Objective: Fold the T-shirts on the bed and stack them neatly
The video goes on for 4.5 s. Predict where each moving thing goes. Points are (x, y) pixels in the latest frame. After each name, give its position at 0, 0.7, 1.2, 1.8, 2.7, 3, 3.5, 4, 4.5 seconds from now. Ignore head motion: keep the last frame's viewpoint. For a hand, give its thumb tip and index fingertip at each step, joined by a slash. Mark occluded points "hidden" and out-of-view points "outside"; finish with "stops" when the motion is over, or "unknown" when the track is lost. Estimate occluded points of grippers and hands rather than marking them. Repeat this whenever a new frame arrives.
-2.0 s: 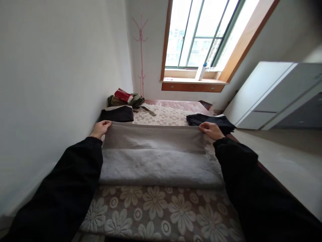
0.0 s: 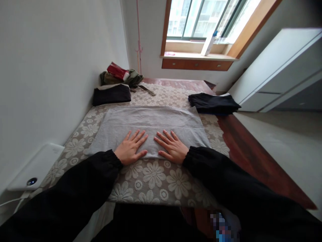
left hand: (146, 152)/(148, 136) (114, 149)/(117, 135) (147, 135)/(149, 125) (120, 137)/(116, 127) (121, 117)/(118, 110) (117, 117)/(113, 111) (116, 118)/(113, 112) (117, 118)/(114, 112) (142, 117)/(139, 109)
right hand: (157, 154)/(152, 139) (183, 148)/(179, 135) (150, 135)/(150, 125) (188, 136)/(190, 126) (174, 116)/(176, 110) (178, 116)/(180, 110) (177, 118)/(179, 111) (176, 119)/(178, 111) (161, 117)/(161, 110)

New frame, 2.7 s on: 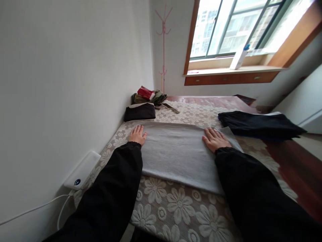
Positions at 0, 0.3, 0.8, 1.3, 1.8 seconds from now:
left hand: (147, 133)/(144, 126) (143, 133)/(140, 127) (143, 134)/(140, 128) (143, 134)/(141, 128) (166, 135)/(164, 127)
right hand: (203, 136)/(204, 129) (207, 137)/(209, 130) (206, 138)/(208, 131) (204, 139)/(207, 130) (186, 136)/(186, 128)

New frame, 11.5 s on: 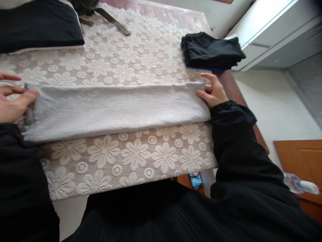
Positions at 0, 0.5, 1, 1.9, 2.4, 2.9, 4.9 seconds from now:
right hand: (192, 93)/(198, 76) (191, 93)/(189, 89) (189, 100)/(187, 89) (146, 109)/(142, 93) (175, 105)/(172, 89) (172, 106)/(167, 91) (169, 109)/(163, 94)

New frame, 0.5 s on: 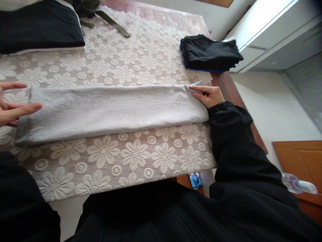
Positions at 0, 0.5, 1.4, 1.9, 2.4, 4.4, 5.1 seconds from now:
light gray T-shirt: (118, 111) (122, 109) (125, 110) (125, 110) (125, 110) hidden (160, 88)
right hand: (190, 94)/(188, 90) (188, 100)/(187, 89) (145, 109)/(142, 93) (174, 105)/(172, 90) (171, 107)/(166, 91) (168, 110)/(162, 94) outside/(167, 47)

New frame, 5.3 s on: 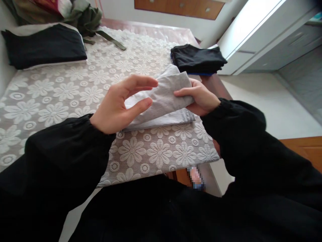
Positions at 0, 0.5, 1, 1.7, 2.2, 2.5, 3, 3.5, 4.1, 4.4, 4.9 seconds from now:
light gray T-shirt: (158, 102) (160, 108) (159, 108) (132, 102) (130, 99) (130, 100) (132, 99) stops
left hand: (154, 103)/(159, 87) (134, 118)/(136, 103) (129, 108)/(129, 92) (106, 104)/(102, 89) (105, 106)/(100, 89) (107, 106)/(97, 88) (102, 104)/(106, 95) (115, 111)/(113, 97) (122, 121)/(122, 100) (121, 123)/(123, 101) (121, 122)/(123, 102)
right hand: (172, 95)/(173, 85) (179, 101)/(180, 93) (178, 101)/(180, 97) (152, 95)/(155, 88) (154, 95)/(154, 84) (155, 100)/(153, 91) (156, 98)/(153, 84) (157, 98)/(154, 84) (156, 99)/(152, 85) (157, 100)/(152, 86) (158, 102)/(155, 84)

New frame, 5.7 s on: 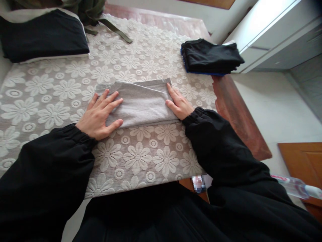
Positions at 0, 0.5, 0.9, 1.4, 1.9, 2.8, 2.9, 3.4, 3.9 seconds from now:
left hand: (122, 119)/(124, 99) (119, 115)/(121, 97) (120, 117)/(117, 93) (119, 114)/(116, 93) (116, 111)/(103, 90) (114, 108)/(97, 84) (114, 108)/(97, 82) (109, 120)/(102, 109) (111, 103)/(94, 90)
right hand: (165, 103)/(163, 84) (165, 102)/(164, 84) (163, 102)/(163, 85) (163, 103)/(163, 84) (163, 103)/(171, 79) (159, 109)/(167, 79) (158, 109)/(168, 79) (159, 111)/(163, 86) (164, 102)/(165, 84)

